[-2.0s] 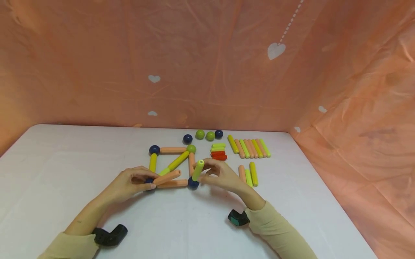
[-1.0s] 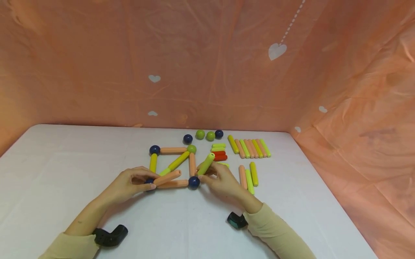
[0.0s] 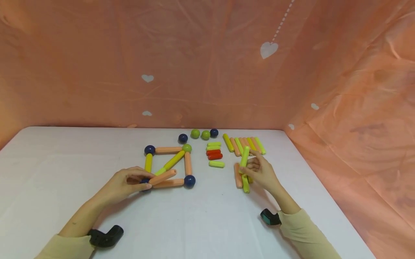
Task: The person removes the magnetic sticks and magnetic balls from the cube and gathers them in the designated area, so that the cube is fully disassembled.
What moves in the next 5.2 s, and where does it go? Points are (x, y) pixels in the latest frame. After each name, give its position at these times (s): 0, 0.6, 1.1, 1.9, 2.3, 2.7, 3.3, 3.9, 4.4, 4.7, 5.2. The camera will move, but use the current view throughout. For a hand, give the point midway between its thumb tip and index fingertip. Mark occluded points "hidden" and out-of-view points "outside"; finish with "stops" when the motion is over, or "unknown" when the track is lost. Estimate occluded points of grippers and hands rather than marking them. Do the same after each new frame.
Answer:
long light green magnetic stick: (244, 158) (255, 166) (254, 171) stops
long peach magnetic stick: (163, 177) (163, 177) (163, 177) (163, 177) (163, 177) (163, 176) (168, 178) (202, 169) (231, 165) (242, 165) (261, 164)
right hand: (241, 160) (253, 166) (252, 172) (206, 161) (185, 163) (169, 169) (172, 175) (206, 167) (234, 164) (247, 164) (265, 165)

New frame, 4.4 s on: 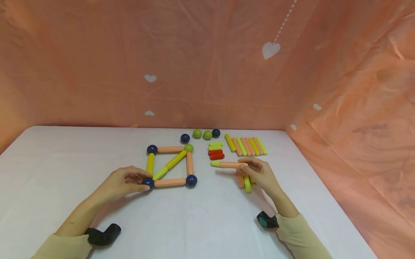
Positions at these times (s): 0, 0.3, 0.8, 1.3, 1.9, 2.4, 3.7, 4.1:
long peach magnetic stick: (233, 165) (244, 165) (263, 164) (263, 171) stops
long peach magnetic stick: (170, 183) (170, 183) (170, 183) (170, 183) (170, 183) (170, 183) (161, 185) hidden
long yellow magnetic stick: (150, 163) (150, 163) (150, 163) (150, 163) (150, 163) (150, 163) (143, 159) hidden
left hand: (149, 182) (147, 183) (147, 184) (148, 184) (148, 184) (149, 183) (159, 186) unknown
right hand: (236, 164) (248, 164) (267, 165) (266, 171) (246, 165) (210, 168) (181, 181) unknown

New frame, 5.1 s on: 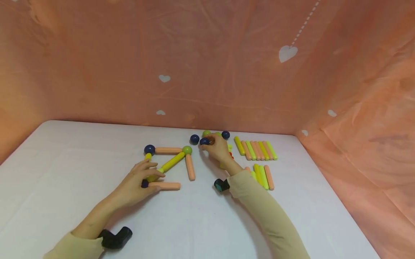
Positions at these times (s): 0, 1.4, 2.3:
left hand: (159, 183) (145, 185) unknown
right hand: (200, 142) (187, 156) unknown

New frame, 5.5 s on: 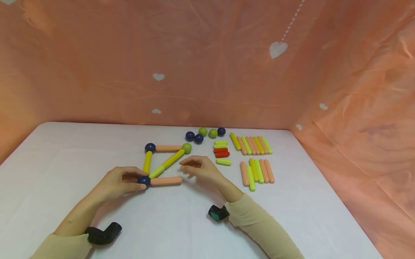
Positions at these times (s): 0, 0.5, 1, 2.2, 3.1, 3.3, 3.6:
long peach magnetic stick: (167, 181) (167, 181) (194, 170) (270, 162) (273, 168) stops
left hand: (145, 182) (147, 183) (148, 183) (150, 185) (145, 163) (147, 154) unknown
right hand: (179, 166) (165, 180) (190, 169) (267, 160) (257, 157) (236, 156) unknown

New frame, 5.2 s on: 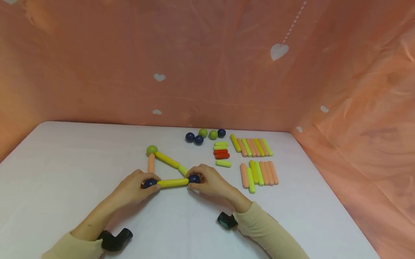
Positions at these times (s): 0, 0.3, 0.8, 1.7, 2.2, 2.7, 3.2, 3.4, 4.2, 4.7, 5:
dark blue magnetic ball: (195, 181) (194, 182) (199, 180) (196, 148) (194, 149) (190, 151) stops
short light green magnetic stick: (183, 170) (182, 172) (184, 176) (185, 175) (185, 175) (182, 173) (195, 172) (209, 171) (218, 169) (224, 167) (224, 167)
left hand: (156, 186) (157, 188) (155, 189) (154, 188) (152, 188) stops
right hand: (185, 183) (184, 184) (187, 184) (193, 147) (192, 148) (177, 174) (188, 173) (202, 172) (205, 162) (171, 160) (160, 159)

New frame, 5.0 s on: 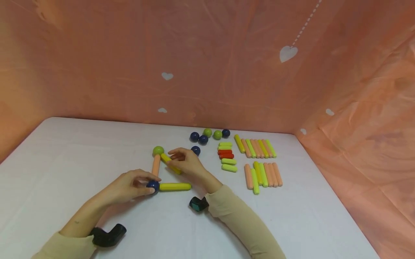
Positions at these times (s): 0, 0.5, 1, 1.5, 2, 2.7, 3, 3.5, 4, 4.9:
long yellow magnetic stick: (171, 163) (169, 160) (181, 163) (218, 174) (241, 172) (258, 170) (264, 169) (277, 168) (282, 173) (282, 174)
right hand: (165, 159) (163, 157) (174, 159) (209, 163) (234, 162) (252, 160) (258, 159) (272, 158) (279, 164) (241, 160)

